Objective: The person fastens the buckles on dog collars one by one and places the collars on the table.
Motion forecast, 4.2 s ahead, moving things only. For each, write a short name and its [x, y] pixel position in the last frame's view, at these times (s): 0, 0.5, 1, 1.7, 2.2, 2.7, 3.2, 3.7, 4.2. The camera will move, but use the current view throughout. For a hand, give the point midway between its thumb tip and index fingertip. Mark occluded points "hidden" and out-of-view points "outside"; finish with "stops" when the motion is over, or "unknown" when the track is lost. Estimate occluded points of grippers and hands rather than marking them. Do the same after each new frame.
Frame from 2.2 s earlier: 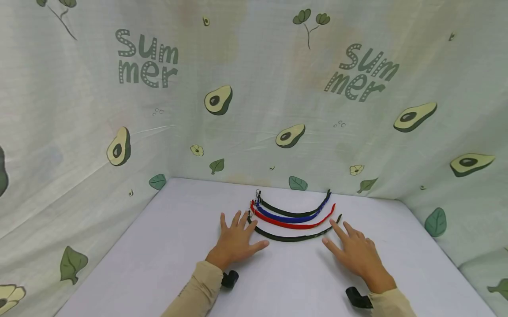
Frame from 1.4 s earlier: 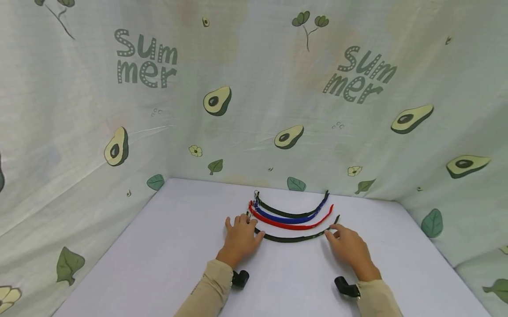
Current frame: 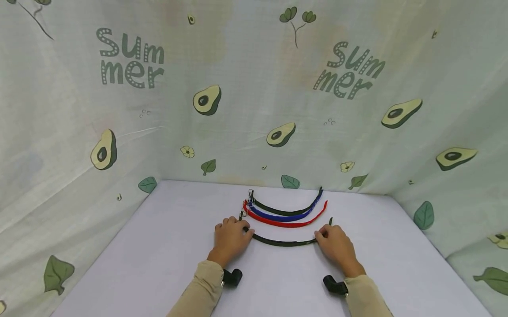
dark green dog collar: [284, 244] [283, 249] [281, 259] [275, 265] [277, 269] [281, 271] [285, 268] stops
left hand: [252, 233] [250, 235] [252, 221] [260, 215] [261, 211] [269, 214] [274, 217] [283, 224] [284, 224]
right hand: [321, 238] [321, 237] [314, 230] [302, 225] [300, 224] [295, 228] [294, 228] [291, 226] [292, 224]

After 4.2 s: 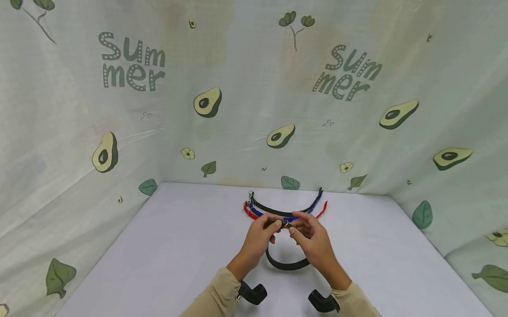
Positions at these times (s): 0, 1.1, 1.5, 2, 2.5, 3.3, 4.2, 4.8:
left hand: [285, 224] [290, 226] [293, 230] [296, 234] [292, 230] [291, 225] stops
right hand: [293, 225] [298, 226] [300, 221] [304, 217] [306, 218] [307, 226] [299, 230] [293, 230]

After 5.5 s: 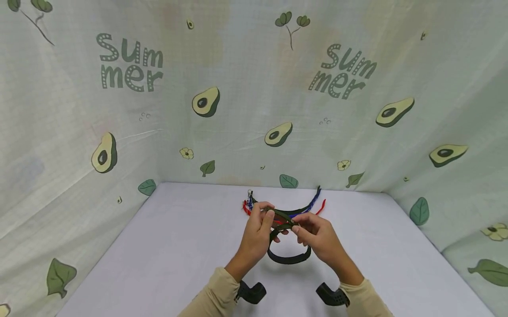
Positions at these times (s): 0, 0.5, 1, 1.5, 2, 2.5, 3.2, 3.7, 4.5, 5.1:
dark green dog collar: [287, 261] [287, 256] [287, 256] [287, 260] [287, 261] [287, 263] [287, 264] [288, 261] [281, 254] [279, 253]
left hand: [277, 212] [292, 226] [294, 224] [293, 226] [293, 225] [290, 224] [290, 222] [293, 226] stops
right hand: [295, 229] [295, 223] [295, 221] [295, 222] [295, 222] [297, 223] [302, 225] [303, 224] [304, 219] [297, 223]

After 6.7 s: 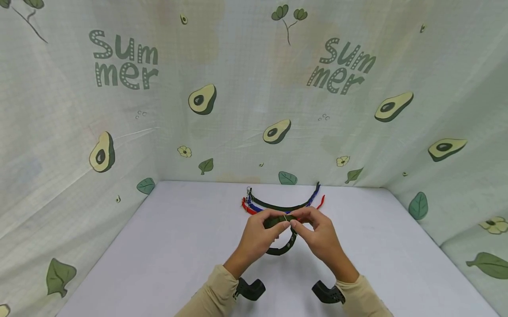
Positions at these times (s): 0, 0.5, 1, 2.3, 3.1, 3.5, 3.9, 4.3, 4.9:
dark green dog collar: [276, 252] [275, 252] [275, 253] [280, 267] [261, 267] [249, 262] [241, 262] [233, 263] [222, 261]
left hand: [290, 222] [286, 219] [283, 218] [277, 225] [255, 227] [244, 224] [236, 228] [226, 234] [213, 233]
right hand: [293, 222] [288, 223] [286, 222] [287, 225] [275, 234] [266, 240] [257, 242] [251, 242] [242, 245]

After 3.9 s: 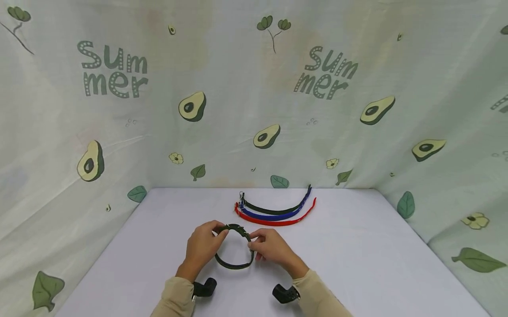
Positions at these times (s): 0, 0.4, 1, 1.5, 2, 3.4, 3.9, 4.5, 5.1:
dark green dog collar: [233, 267] [225, 268] [214, 266] [212, 267] [211, 268] [200, 267] stops
left hand: [227, 232] [217, 239] [205, 239] [203, 242] [200, 243] [248, 231] [253, 228] stops
right hand: [248, 246] [242, 246] [234, 250] [233, 249] [238, 249] [305, 222] [305, 225] [304, 221] [301, 222]

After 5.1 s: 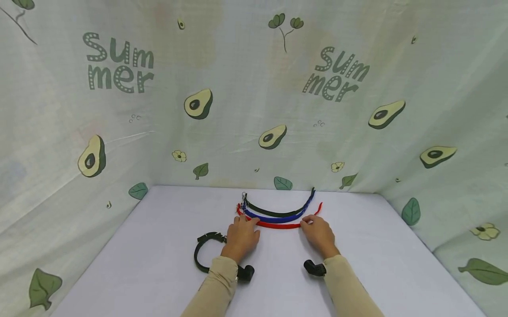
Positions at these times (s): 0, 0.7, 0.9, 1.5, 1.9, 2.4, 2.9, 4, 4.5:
red dog collar: [278, 226] [277, 230] [276, 233] [281, 229] [286, 222] [286, 225] [289, 237] [288, 257] [287, 261]
left hand: [259, 228] [253, 228] [252, 231] [258, 225] [257, 213] [255, 203] [261, 206] [265, 211] [267, 207]
right hand: [305, 225] [306, 230] [307, 232] [312, 229] [313, 224] [315, 221] [320, 218] [307, 222] [308, 223]

